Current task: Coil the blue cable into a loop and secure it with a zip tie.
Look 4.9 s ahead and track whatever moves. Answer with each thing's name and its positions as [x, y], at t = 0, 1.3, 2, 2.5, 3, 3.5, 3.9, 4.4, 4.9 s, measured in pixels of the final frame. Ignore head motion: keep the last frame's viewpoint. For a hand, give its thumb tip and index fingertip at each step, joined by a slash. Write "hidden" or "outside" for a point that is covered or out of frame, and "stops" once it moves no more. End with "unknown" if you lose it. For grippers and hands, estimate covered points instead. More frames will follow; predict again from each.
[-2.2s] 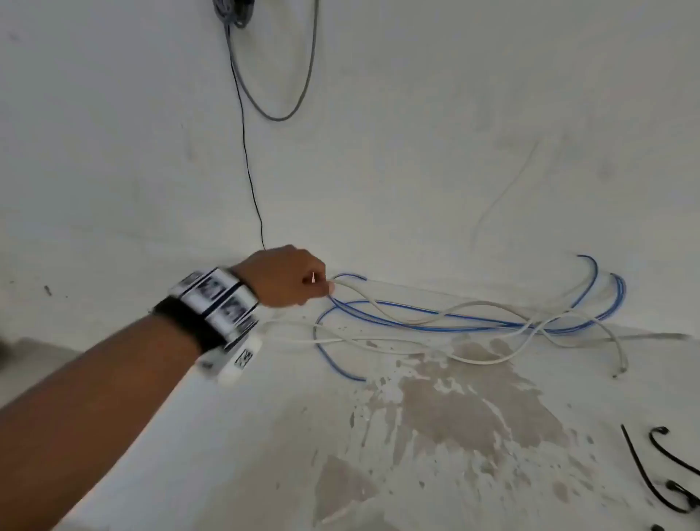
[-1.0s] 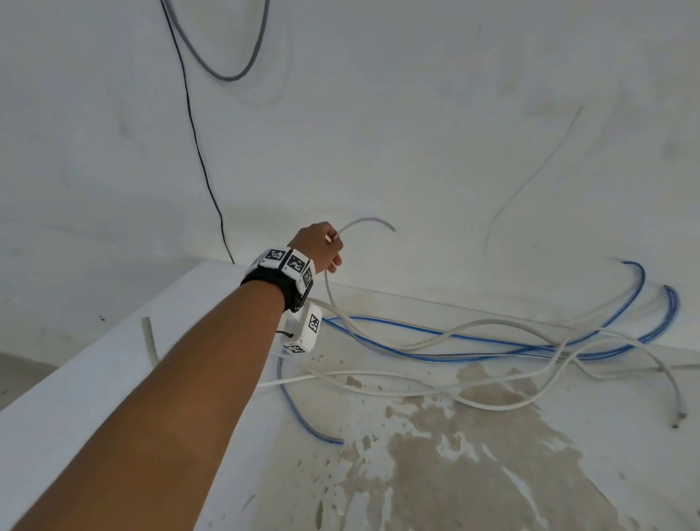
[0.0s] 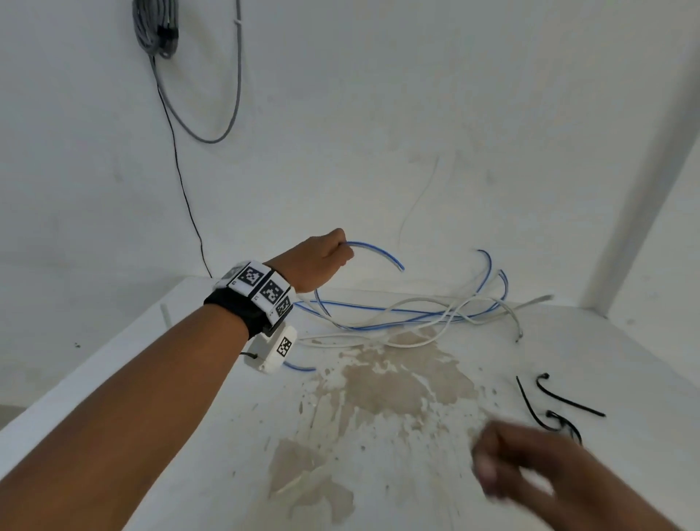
blue cable: hidden [367, 279] [399, 309] [391, 321] [400, 318] [410, 317] [407, 319] [402, 337] [402, 344]

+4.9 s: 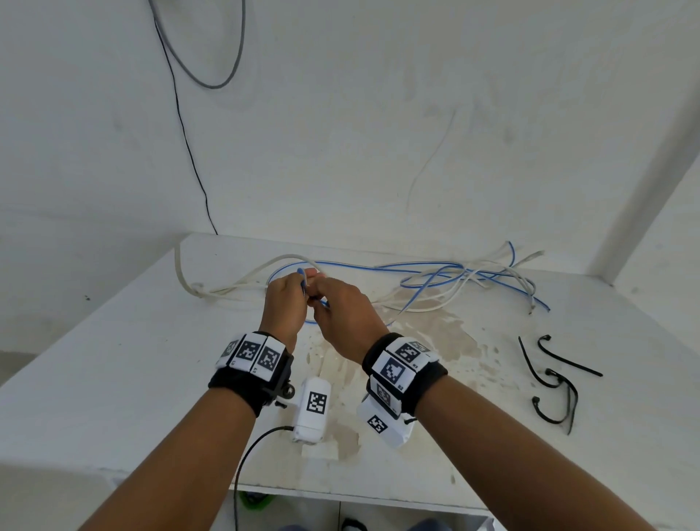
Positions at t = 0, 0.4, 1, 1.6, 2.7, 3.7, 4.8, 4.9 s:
blue cable: [410, 300] [408, 306] [410, 307] [367, 291] [340, 301] [303, 281] [296, 266] [294, 268]
left hand: [300, 280]/[316, 279] [299, 269]/[315, 263] [289, 243]/[305, 236] [291, 260]/[307, 265] [318, 297]/[331, 315] [283, 262]/[299, 250] [283, 249]/[304, 236] [283, 247]/[304, 240]
right hand: [320, 302]/[309, 299] [317, 298]/[310, 299] [320, 280]/[332, 314] [348, 286]/[354, 301] [348, 287]/[349, 295] [314, 295]/[317, 295] [311, 286]/[314, 305] [313, 290]/[315, 311]

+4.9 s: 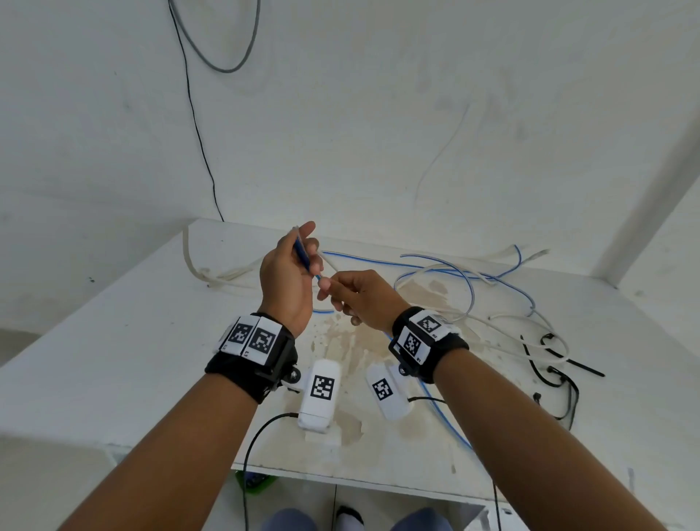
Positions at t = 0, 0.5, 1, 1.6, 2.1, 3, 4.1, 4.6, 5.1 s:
blue cable: [304, 255] [323, 288] [331, 293] [331, 271] [323, 265] [290, 261] [298, 268] [318, 291] [320, 313]
left hand: [294, 234]/[315, 227] [312, 256]/[332, 266] [322, 276]/[341, 293] [318, 279]/[335, 293] [311, 265]/[327, 279] [271, 236]/[301, 241] [294, 240]/[312, 244] [318, 261]/[327, 278] [329, 288]/[334, 310]
right hand: [322, 278]/[323, 299] [360, 271]/[366, 274] [351, 270]/[364, 274] [340, 265]/[342, 266] [340, 256]/[336, 258] [318, 289]/[315, 293] [330, 297]/[329, 315] [348, 289]/[359, 299] [345, 303]/[356, 295]

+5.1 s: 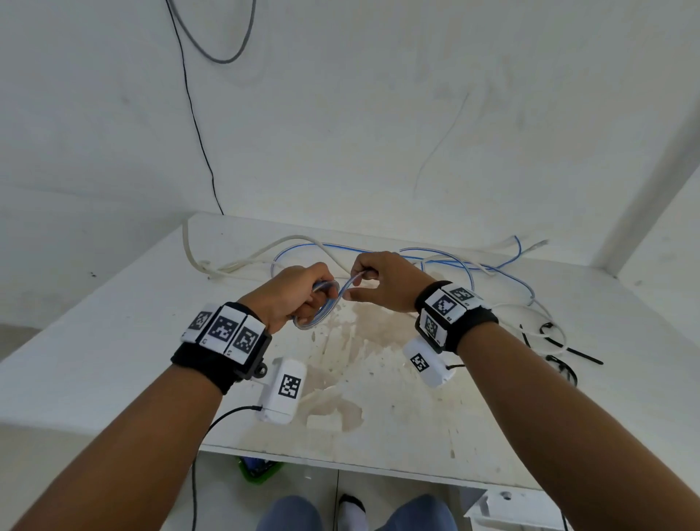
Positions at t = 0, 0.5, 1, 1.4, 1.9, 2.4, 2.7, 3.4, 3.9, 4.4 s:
blue cable: [319, 303] [323, 271] [304, 253] [298, 259] [307, 265] [293, 266] [295, 268] [310, 276] [318, 291] [331, 279]
left hand: [329, 278]/[333, 299] [313, 271]/[319, 287] [307, 254]/[316, 260] [290, 240]/[309, 243] [297, 237]/[312, 244] [276, 235]/[297, 253] [266, 241]/[285, 258] [298, 246]/[294, 268] [312, 256]/[314, 286] [309, 236]/[331, 273]
right hand: [344, 293]/[355, 285] [338, 268]/[331, 266] [334, 289]/[317, 265] [331, 276]/[324, 280] [321, 286]/[322, 289] [316, 290]/[326, 293] [314, 294]/[320, 288] [340, 269]/[331, 277] [335, 288]/[331, 291] [349, 278]/[346, 279]

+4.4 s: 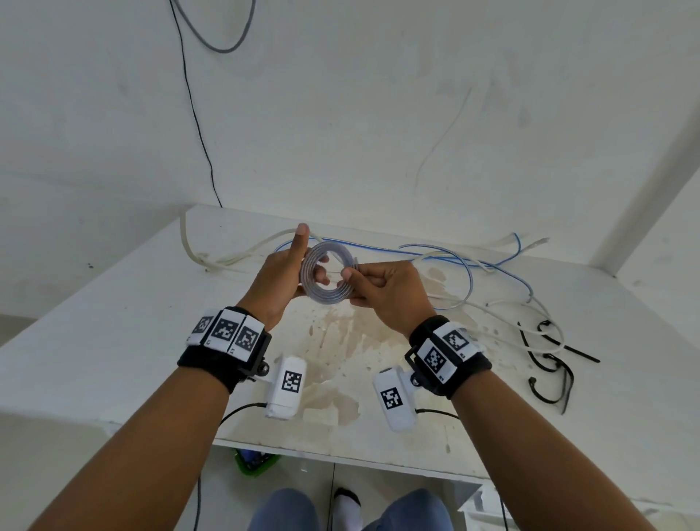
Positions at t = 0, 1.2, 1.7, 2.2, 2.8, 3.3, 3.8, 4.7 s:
blue cable: [329, 273] [341, 292] [321, 287] hidden hidden hidden hidden [352, 290]
white zip tie: [510, 302] [510, 302] [510, 302] [510, 302] [510, 302] [510, 302] [517, 295] [388, 285]
left hand: [308, 228]/[329, 267] [347, 257]/[344, 272] [324, 254]/[322, 265] unknown
right hand: [347, 272]/[344, 273] [351, 293]/[354, 303] [408, 298]/[415, 305] unknown

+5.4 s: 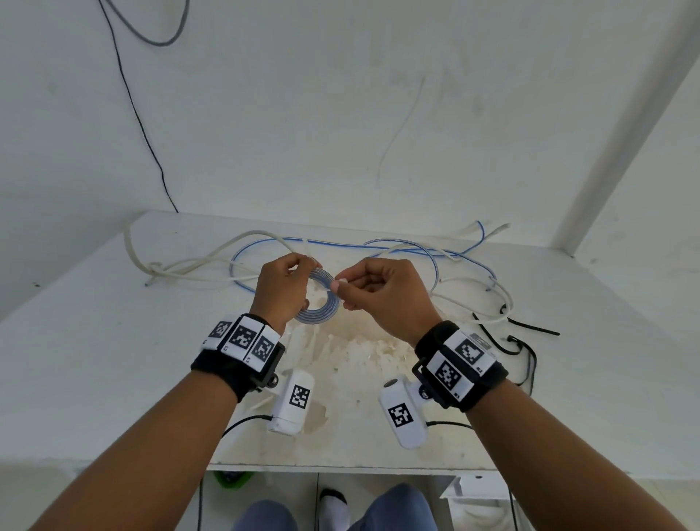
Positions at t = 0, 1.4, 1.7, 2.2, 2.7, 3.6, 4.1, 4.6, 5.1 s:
blue cable: [315, 296] [325, 324] [326, 325] [328, 323] [330, 322] [337, 319] [333, 321] [336, 329] [344, 323]
white zip tie: [328, 282] [349, 296] [349, 296] [347, 294] [342, 291] [346, 282] [338, 286] [347, 285] [355, 280]
left hand: [307, 260]/[320, 265] [339, 290]/[338, 295] [339, 292]/[339, 297] [342, 289]/[343, 300] [334, 283]/[339, 299] [333, 280]/[338, 295] [330, 273]/[334, 291] [337, 283]/[346, 301] [342, 278]/[347, 297]
right hand: [338, 283]/[342, 284] [350, 277]/[348, 281] [351, 279]/[349, 285] [346, 277]/[345, 283] [342, 264]/[348, 274] [362, 247]/[371, 258] [341, 267]/[348, 274] [357, 254]/[366, 264] [360, 248]/[367, 262]

